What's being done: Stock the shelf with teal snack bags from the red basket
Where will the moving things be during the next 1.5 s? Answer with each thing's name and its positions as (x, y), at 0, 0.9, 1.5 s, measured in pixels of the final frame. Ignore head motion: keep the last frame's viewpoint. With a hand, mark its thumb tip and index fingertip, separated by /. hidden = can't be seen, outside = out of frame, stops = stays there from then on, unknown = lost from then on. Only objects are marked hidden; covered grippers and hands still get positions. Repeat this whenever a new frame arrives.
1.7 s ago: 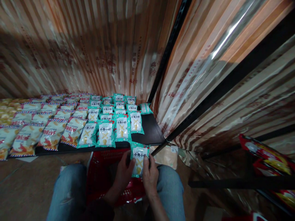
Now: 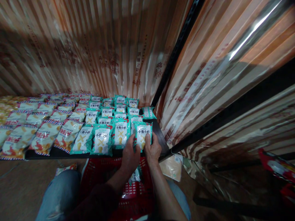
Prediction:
left hand: (138, 145)/(134, 134) (134, 146)/(134, 135) (132, 147)/(134, 136)
right hand: (149, 135)/(150, 133) (145, 134)/(145, 131) (142, 135)/(147, 129)

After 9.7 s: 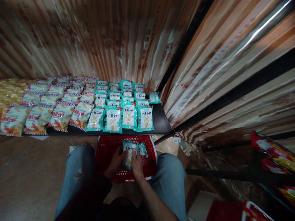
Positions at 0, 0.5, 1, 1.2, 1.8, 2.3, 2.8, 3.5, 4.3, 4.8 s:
teal snack bag: (130, 154) (130, 155) (131, 146) (132, 141) (133, 130) (133, 122) (133, 122) (133, 121) stops
left hand: (128, 150)/(126, 149) (127, 154)/(126, 151) (127, 146)/(124, 137) (128, 142)/(124, 132) (127, 138)/(126, 129) (128, 130)/(127, 121) (128, 129)/(129, 121) (130, 128)/(132, 122) (134, 129)/(136, 120) (134, 127)/(136, 119)

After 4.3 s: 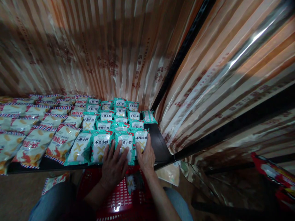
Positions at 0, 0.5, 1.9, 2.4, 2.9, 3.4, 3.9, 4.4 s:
teal snack bag: (142, 142) (140, 140) (141, 141) (142, 142) (143, 145) (143, 148) stops
left hand: (126, 160)/(129, 149) (126, 157)/(128, 146) (128, 160)/(127, 149) (127, 162)/(127, 150) (114, 129)/(114, 124) (119, 110)/(120, 106) (120, 112)/(119, 109) (118, 111)/(116, 108)
right hand: (139, 144)/(149, 135) (138, 142)/(148, 133) (138, 145)/(148, 136) (141, 148)/(149, 138) (134, 136)/(135, 128) (126, 109)/(123, 104) (122, 110)/(120, 107) (122, 111)/(119, 107)

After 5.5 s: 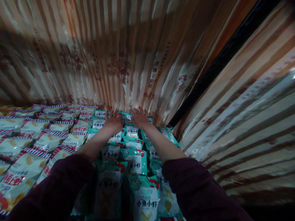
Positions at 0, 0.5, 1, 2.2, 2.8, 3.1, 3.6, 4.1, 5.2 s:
teal snack bag: (169, 137) (169, 137) (169, 137) (168, 136) (167, 137) (175, 139) (178, 138) (175, 145) (175, 146)
left hand: (122, 121)/(121, 116) (139, 154)/(139, 143) (165, 185)/(163, 167) (169, 164)/(166, 147) (174, 168)/(173, 149) (174, 173)/(173, 151) (177, 174)/(176, 152) (171, 161)/(170, 150) (172, 160)/(170, 152)
right hand: (131, 118)/(129, 111) (147, 135)/(142, 131) (181, 174)/(172, 164) (171, 145)/(174, 136) (173, 144)/(174, 134) (185, 145)/(183, 139) (192, 145)/(187, 139) (189, 153)/(183, 145) (194, 153)/(185, 148)

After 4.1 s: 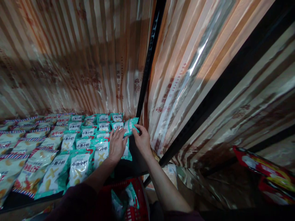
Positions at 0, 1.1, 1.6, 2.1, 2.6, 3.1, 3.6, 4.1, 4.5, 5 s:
teal snack bag: (130, 127) (129, 127) (128, 130) (126, 128) (125, 136) (125, 156) (122, 157) (119, 164) (121, 166) (125, 168)
left hand: (126, 137)/(127, 131) (126, 136)/(126, 132) (123, 134)/(124, 131) (118, 127)/(117, 125) (114, 143)/(111, 143) (111, 174)/(107, 163) (120, 177)/(121, 159) (117, 171)/(115, 156) (122, 185)/(118, 174) (131, 181)/(125, 161)
right hand: (134, 129)/(134, 126) (135, 127)/(133, 127) (134, 126)/(134, 126) (137, 130)/(140, 122) (139, 135)/(136, 134) (137, 141)/(134, 140) (135, 141)/(132, 145) (133, 154)/(128, 150) (129, 166)/(132, 150) (132, 171)/(134, 160)

